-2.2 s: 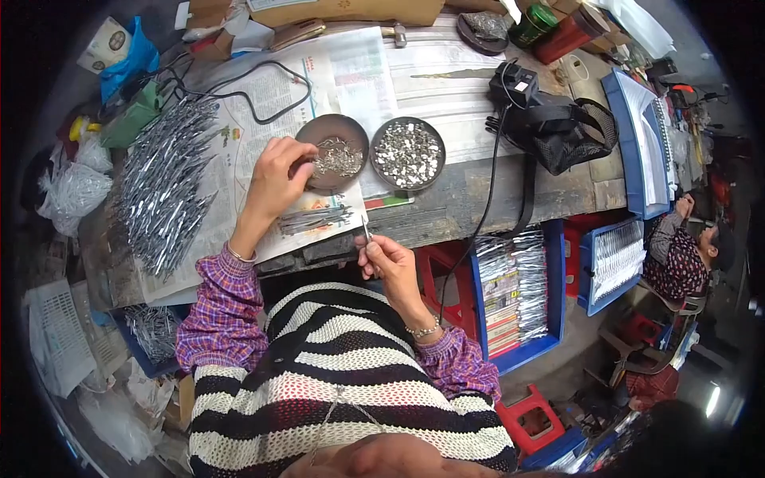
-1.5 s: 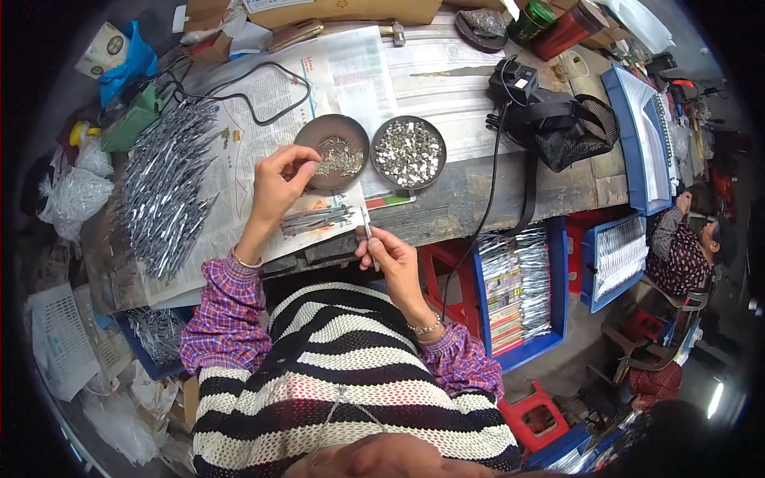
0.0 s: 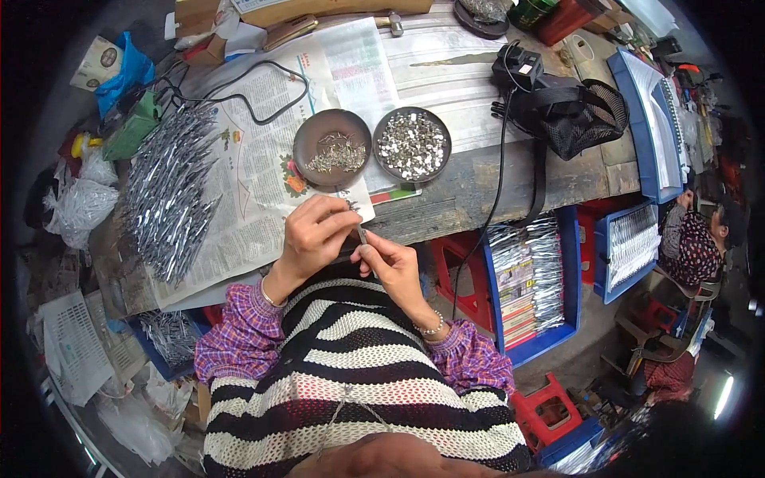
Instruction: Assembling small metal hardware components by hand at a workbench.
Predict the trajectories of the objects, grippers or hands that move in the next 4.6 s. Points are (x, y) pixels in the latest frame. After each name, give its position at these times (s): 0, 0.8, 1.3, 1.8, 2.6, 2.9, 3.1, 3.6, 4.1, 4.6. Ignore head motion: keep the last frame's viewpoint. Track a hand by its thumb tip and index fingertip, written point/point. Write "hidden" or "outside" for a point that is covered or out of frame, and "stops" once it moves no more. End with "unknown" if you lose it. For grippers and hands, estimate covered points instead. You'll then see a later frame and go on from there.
slim silver metal rod: (363, 238) (358, 238) (351, 237) (330, 224) (351, 214) (341, 228) (355, 232) (352, 234) (352, 235) (339, 224)
left hand: (349, 225)/(353, 219) (349, 228)/(352, 221) (342, 225)/(346, 221) (326, 222)/(329, 217) (347, 228)/(351, 212) (337, 237)/(343, 223) (346, 239)/(354, 225) (346, 241)/(354, 227) (348, 242)/(356, 228) (331, 227)/(336, 213)
right hand: (363, 249)/(357, 232) (363, 251)/(359, 234) (362, 257)/(358, 237) (413, 189)/(404, 173) (411, 204)/(407, 200) (356, 235)/(355, 228) (362, 235)/(368, 228) (365, 233)/(371, 226) (363, 235)/(372, 225) (346, 228)/(355, 219)

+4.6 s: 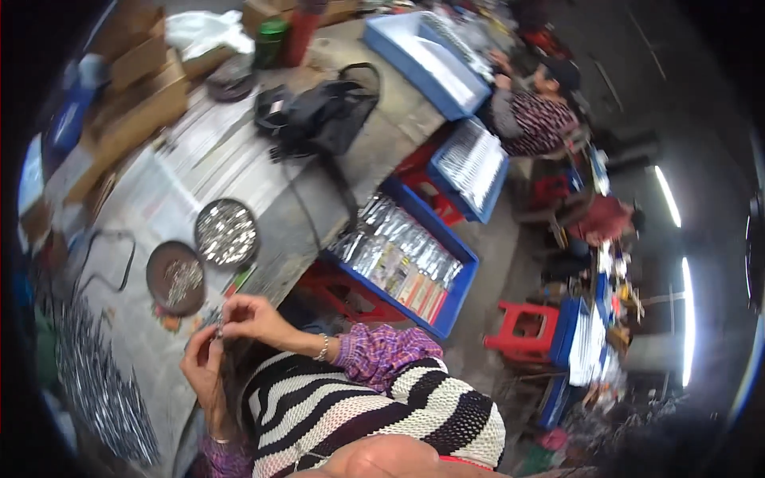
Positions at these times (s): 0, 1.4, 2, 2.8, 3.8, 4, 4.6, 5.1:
slim silver metal rod: (219, 332) (228, 325) (239, 323) (240, 334) hidden hidden hidden hidden
left hand: (216, 338)/(212, 326) (225, 336)/(225, 325) (236, 338)/(237, 325) (238, 343)/(238, 329) (191, 347)/(188, 339) (154, 383)/(151, 379) (143, 372)/(139, 370) (140, 375)/(137, 373)
right hand: (225, 332)/(226, 321) (236, 325)/(234, 323) (240, 319)/(238, 310) (242, 326)/(247, 331) (247, 328)/(244, 330) (246, 327)/(244, 329) (245, 332)/(242, 333) (246, 335)/(242, 335)

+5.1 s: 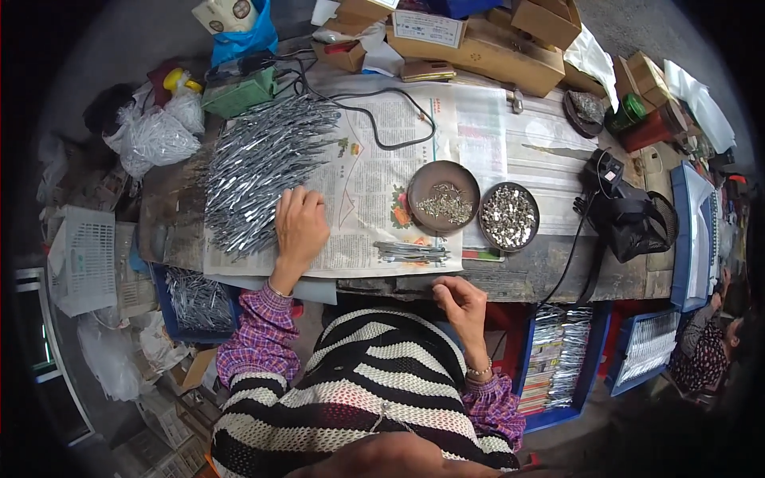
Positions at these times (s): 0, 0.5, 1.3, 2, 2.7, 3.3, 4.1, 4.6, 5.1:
slim silver metal rod: hidden (363, 235) (448, 276) (456, 273) (440, 271) (436, 273) (432, 270) (428, 261) (427, 261)
left hand: (320, 207)/(319, 204) (366, 232)/(368, 233) (430, 210)/(438, 202) (431, 227)/(437, 221) (432, 267)/(433, 254) stops
right hand: (439, 288)/(436, 284) (425, 290)/(426, 273) (445, 287)/(437, 273) (456, 283)/(448, 266) (439, 288)/(439, 268) (438, 290)/(437, 269) (446, 288)/(445, 270) (513, 258)/(516, 244) (504, 258)/(510, 252)

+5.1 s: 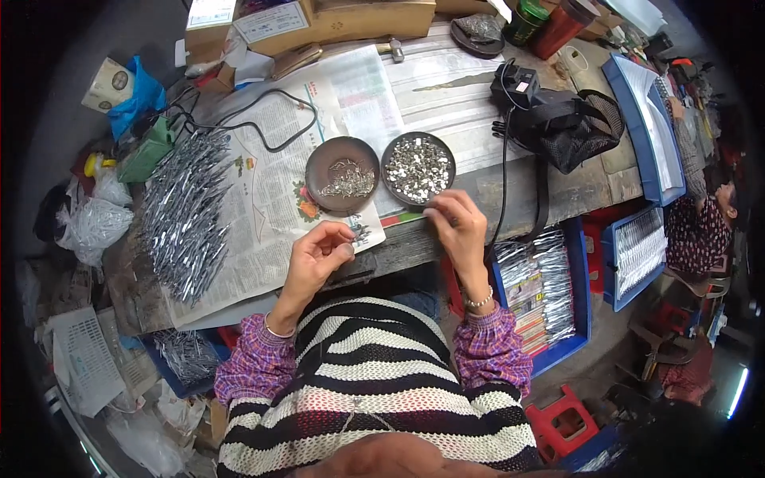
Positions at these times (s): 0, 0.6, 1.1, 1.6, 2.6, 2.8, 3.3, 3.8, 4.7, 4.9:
slim silver metal rod: (347, 244) (360, 250) (365, 257) (376, 252) (364, 252) (363, 253) (363, 252) (365, 254) stops
left hand: (349, 248)/(350, 236) (357, 257)/(364, 244) (359, 262)/(367, 252) (367, 260)/(372, 246) (357, 259)/(364, 247) (358, 259)/(365, 246) (354, 259)/(360, 248) (357, 261)/(363, 249) stops
right hand: (430, 212)/(435, 204) (370, 255)/(370, 254) (373, 256)/(373, 252) (387, 250)/(386, 249) (377, 244)/(375, 238) (378, 246)/(375, 239) (376, 249)/(375, 247) (375, 250)/(376, 247) (376, 253)/(381, 250) (371, 255)/(375, 257)

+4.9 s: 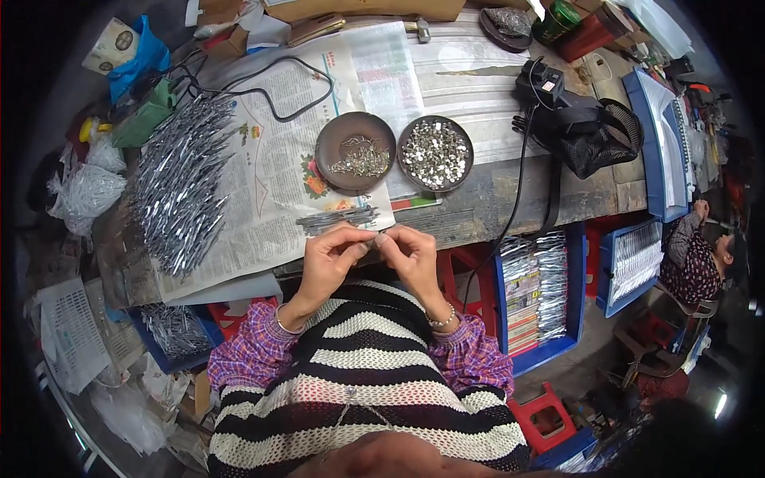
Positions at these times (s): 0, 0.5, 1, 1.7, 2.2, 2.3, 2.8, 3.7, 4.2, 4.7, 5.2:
slim silver metal rod: hidden hidden hidden hidden hidden hidden hidden (404, 247) (404, 253) (406, 263) (395, 257)
left hand: (364, 248)/(372, 236) (359, 241)/(367, 228) (350, 217)/(356, 204) (322, 233)/(326, 222) (225, 242)/(224, 232) (222, 243)/(221, 235) (296, 248)/(296, 242) (361, 163)/(361, 158) (347, 167)/(350, 155) (346, 159)/(346, 154) (340, 163)/(337, 162)
right hand: (378, 239)/(381, 241) (387, 233)/(382, 239) (550, 417)/(526, 420) (465, 373)/(460, 366) (402, 320)/(418, 312) (359, 274)/(377, 268) (350, 261)/(351, 247) (401, 247)/(391, 234) (411, 247)/(394, 236) (413, 258)/(394, 248) (400, 253)/(384, 243)

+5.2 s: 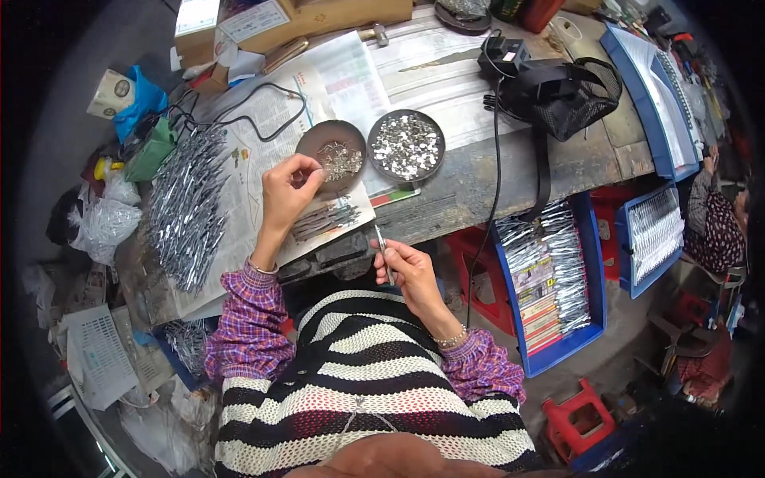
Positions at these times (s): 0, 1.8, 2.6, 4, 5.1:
slim silver metal rod: (384, 255) (359, 241) (360, 249) (356, 230) (360, 238)
left hand: (318, 171)/(315, 171) (349, 241)/(344, 229) (351, 245)/(348, 228) (346, 243)/(351, 224) (352, 246)/(359, 232)
right hand: (387, 250)/(372, 242) (370, 256)/(370, 238) (368, 266)/(359, 251) (371, 231)/(367, 229) (368, 236)/(368, 236)

